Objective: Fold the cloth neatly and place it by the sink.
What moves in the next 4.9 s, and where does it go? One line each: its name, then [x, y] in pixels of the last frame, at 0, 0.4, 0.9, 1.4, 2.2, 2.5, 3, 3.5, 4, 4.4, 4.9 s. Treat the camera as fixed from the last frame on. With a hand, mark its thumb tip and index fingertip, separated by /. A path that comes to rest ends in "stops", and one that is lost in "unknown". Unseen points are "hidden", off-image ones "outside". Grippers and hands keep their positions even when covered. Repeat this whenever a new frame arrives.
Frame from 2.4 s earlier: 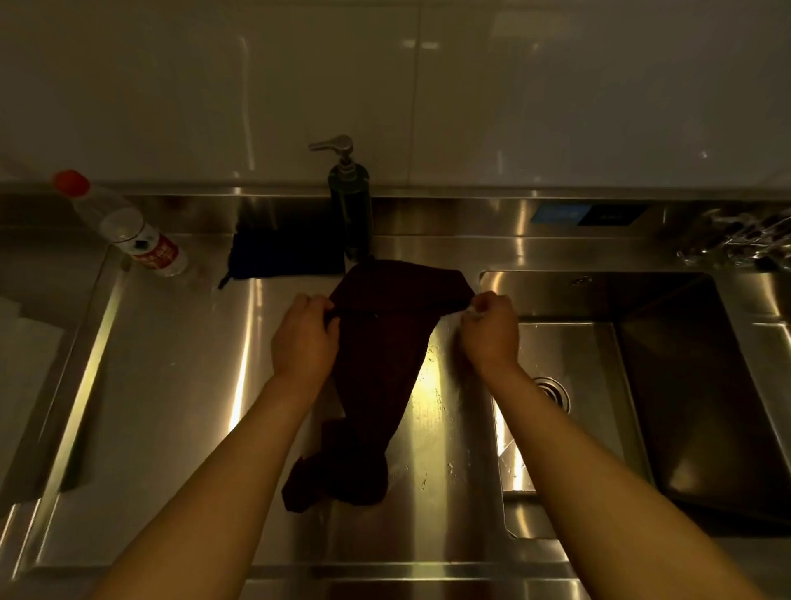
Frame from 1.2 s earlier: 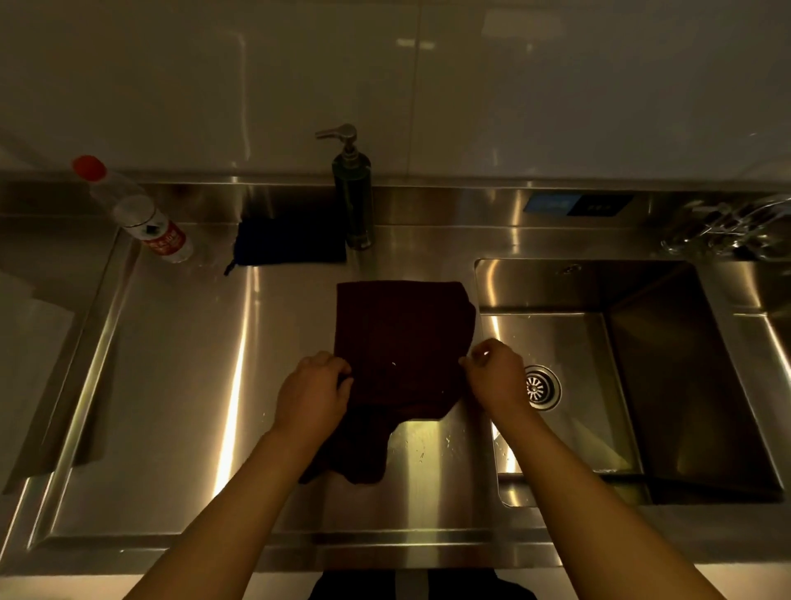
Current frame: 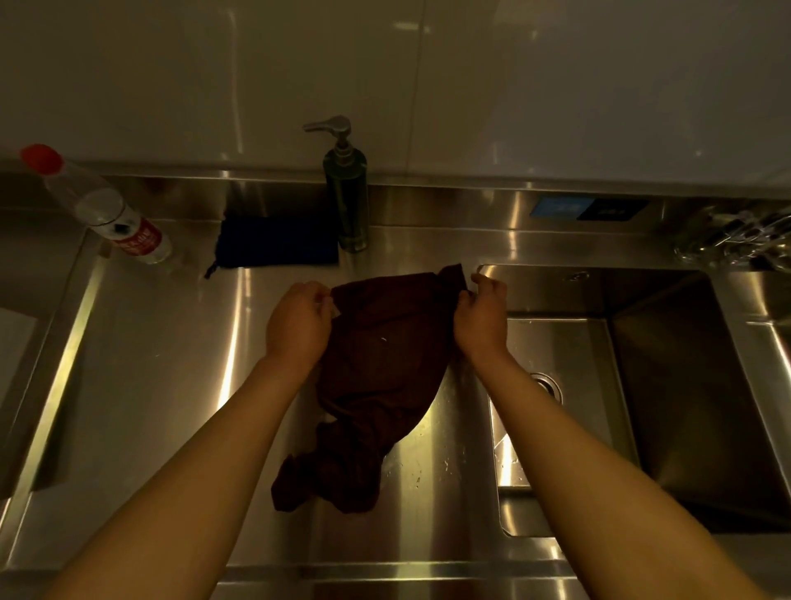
dark reddish-brown cloth: [376, 377] [378, 378] [374, 376] [376, 370] [366, 384] [338, 358] [327, 356] [342, 378] [348, 382] [346, 395] [355, 417]
left hand: [326, 298]/[329, 294] [347, 291]/[343, 292] [307, 269]/[320, 257] [339, 410]/[346, 397] [321, 445]/[331, 439] [250, 420]/[264, 413] [296, 467]/[287, 427] [315, 487]/[330, 467] [359, 486]/[371, 463] [344, 502]/[350, 504] [270, 521]/[278, 521]
right hand: [464, 291]/[472, 274] [453, 282]/[455, 273] [444, 291]/[454, 287] [453, 331]/[457, 322] [397, 439]/[390, 429] [358, 394]/[353, 362] [295, 460]/[303, 425] [414, 586]/[397, 574] [381, 459]/[383, 450] [394, 448]/[396, 451] [441, 499]/[457, 510]

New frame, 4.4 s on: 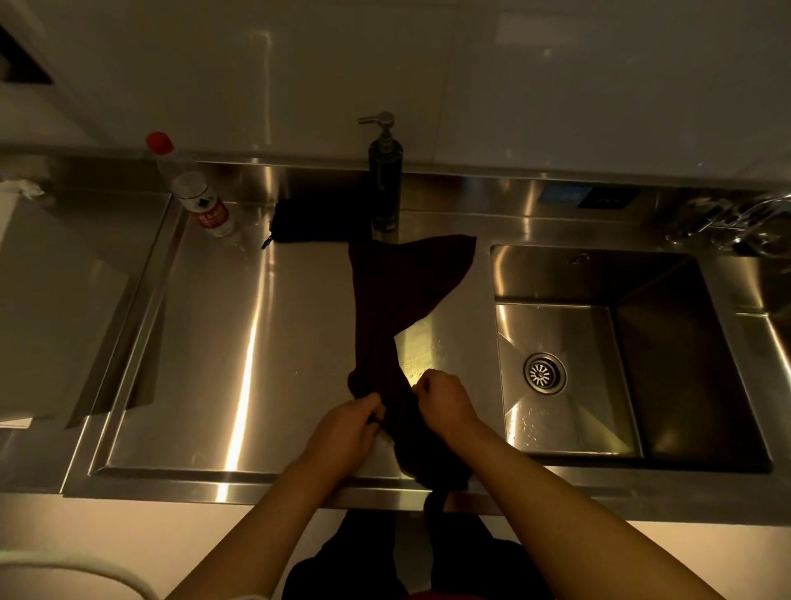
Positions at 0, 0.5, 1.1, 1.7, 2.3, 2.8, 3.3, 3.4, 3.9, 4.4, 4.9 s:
dark reddish-brown cloth: [379, 340] [389, 352] [409, 365] [412, 365] [418, 356] [417, 336] stops
left hand: [378, 423]/[383, 422] [320, 429]/[328, 425] [345, 476]/[362, 466] [369, 461]/[379, 450] [364, 410]/[374, 404] [407, 393]/[411, 358] [391, 390]/[399, 382] [381, 398]/[392, 391] [382, 341]/[379, 334] [354, 337]/[353, 321] [360, 313]/[356, 317]
right hand: [418, 387]/[419, 391] [458, 422]/[471, 429] [452, 473]/[451, 462] [463, 479]/[457, 466] [470, 407]/[461, 402] [457, 383]/[464, 363] [480, 402]/[473, 388] [475, 408]/[472, 393] [439, 329]/[437, 309] [454, 351]/[448, 338] [466, 332]/[474, 333]

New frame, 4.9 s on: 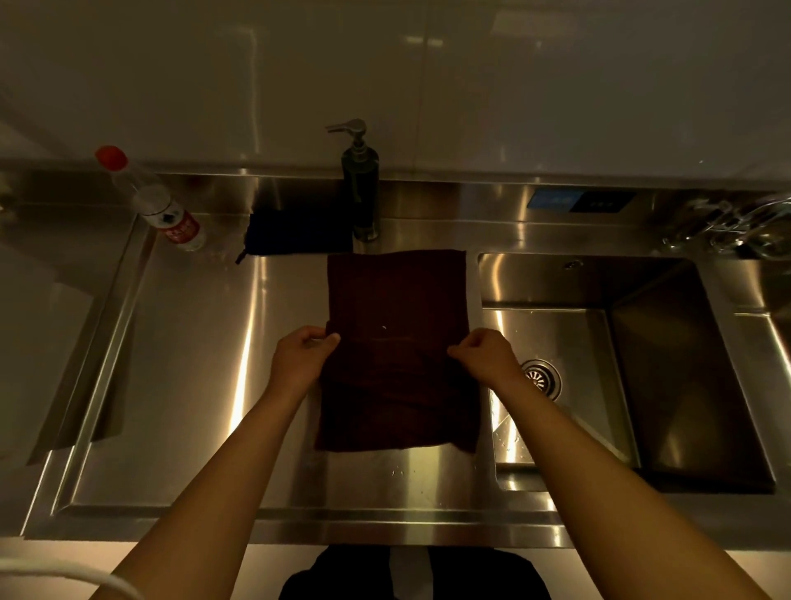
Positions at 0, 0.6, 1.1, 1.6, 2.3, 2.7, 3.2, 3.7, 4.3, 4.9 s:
left hand: [336, 334]/[333, 338] [320, 349]/[325, 339] [315, 308]/[318, 298] [321, 259]/[313, 251] [330, 262]/[319, 255] [327, 297]/[320, 286] [336, 422]/[333, 400] [325, 424]/[321, 424] [311, 428]/[300, 424] [327, 448]/[328, 435]
right hand: [451, 350]/[460, 351] [449, 363]/[445, 352] [464, 299]/[462, 291] [461, 252]/[459, 241] [461, 254]/[467, 242] [463, 317]/[466, 305] [467, 411]/[470, 388] [479, 415]/[484, 412] [486, 430]/[495, 416] [478, 434]/[478, 428]

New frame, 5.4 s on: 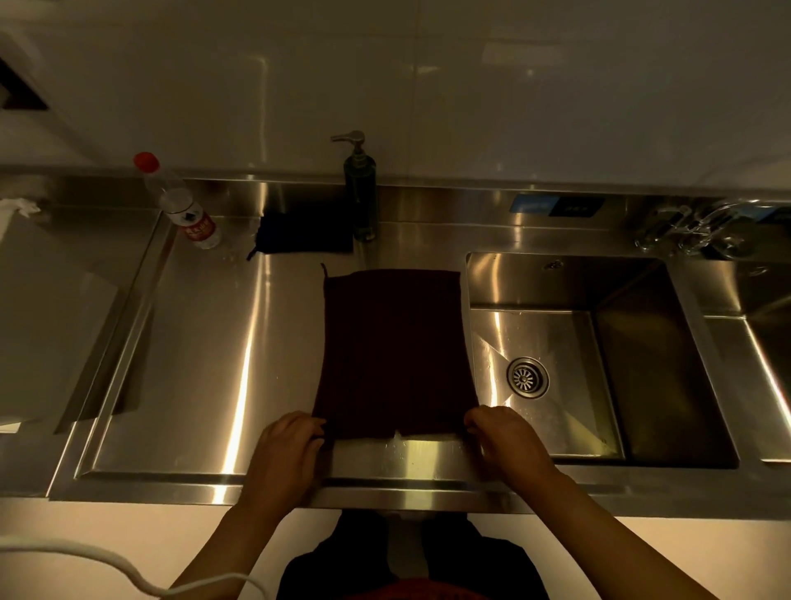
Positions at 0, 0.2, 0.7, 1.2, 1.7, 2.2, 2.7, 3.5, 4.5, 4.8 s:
dark reddish-brown cloth: [395, 355] [395, 378] [395, 360] [394, 336] [395, 335] [394, 332] [395, 334] [394, 331] [402, 266] [414, 214]
left hand: [317, 440]/[323, 429] [312, 469]/[318, 467] [312, 414]/[316, 410] [318, 307]/[321, 304] [315, 296]/[321, 293] [377, 379]/[381, 371] [450, 383]/[449, 355] [449, 349]/[444, 343] [386, 237]/[386, 232] [358, 203]/[366, 191]
right hand: [472, 445]/[467, 431] [475, 462]/[470, 448] [478, 397]/[470, 393] [464, 300]/[460, 297] [462, 285]/[460, 283] [461, 351]/[470, 339] [462, 360]/[471, 365] [463, 340]/[446, 313] [469, 235]/[463, 226] [476, 193]/[472, 177]

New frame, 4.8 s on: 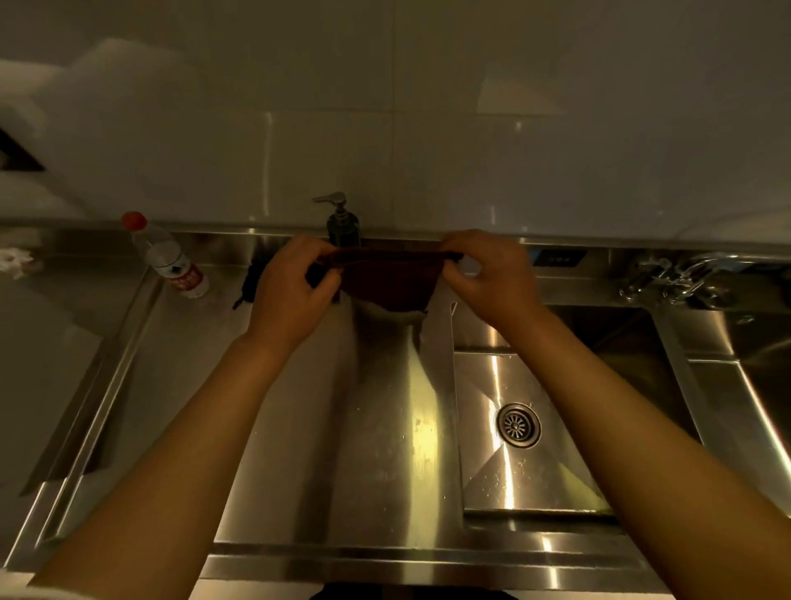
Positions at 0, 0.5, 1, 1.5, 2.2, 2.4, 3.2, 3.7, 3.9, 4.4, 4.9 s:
dark reddish-brown cloth: [389, 278] [379, 430] [377, 440] [377, 417] [379, 415] [379, 417] [333, 394] [280, 313] [277, 296] [275, 281] [281, 281]
left hand: [334, 270]/[341, 259] [330, 503]/[343, 490] [334, 496]/[342, 483] [338, 399]/[340, 398] [351, 398]/[350, 371] [350, 398]/[348, 386] [298, 385]/[304, 373] [248, 299]/[251, 292] [248, 283]/[251, 276] [244, 255]/[248, 249] [255, 302]/[263, 277]
right hand: [449, 261]/[444, 245] [424, 513]/[423, 510] [426, 500]/[419, 491] [423, 393]/[417, 386] [402, 398]/[406, 374] [403, 398]/[407, 384] [364, 374]/[357, 367] [310, 298]/[306, 290] [304, 281]/[300, 277] [303, 273]/[307, 258] [299, 301]/[302, 268]

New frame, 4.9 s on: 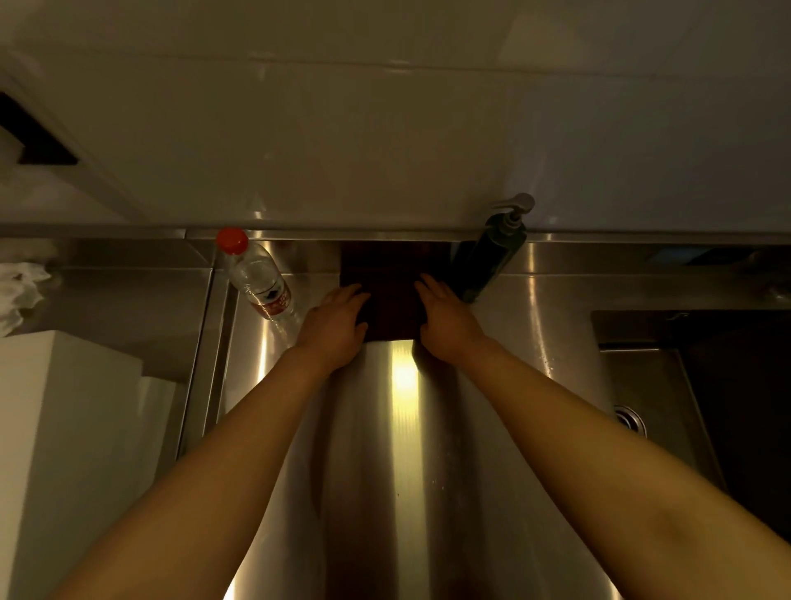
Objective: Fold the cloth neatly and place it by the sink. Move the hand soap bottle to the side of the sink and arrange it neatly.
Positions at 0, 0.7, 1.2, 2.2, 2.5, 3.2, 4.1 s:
dark reddish-brown cloth: [392, 297] [416, 299] [416, 299] hidden hidden hidden hidden
left hand: [362, 325]/[365, 291] [442, 346]/[436, 299] outside unknown
right hand: [423, 324]/[417, 280] [551, 368]/[553, 312] unknown

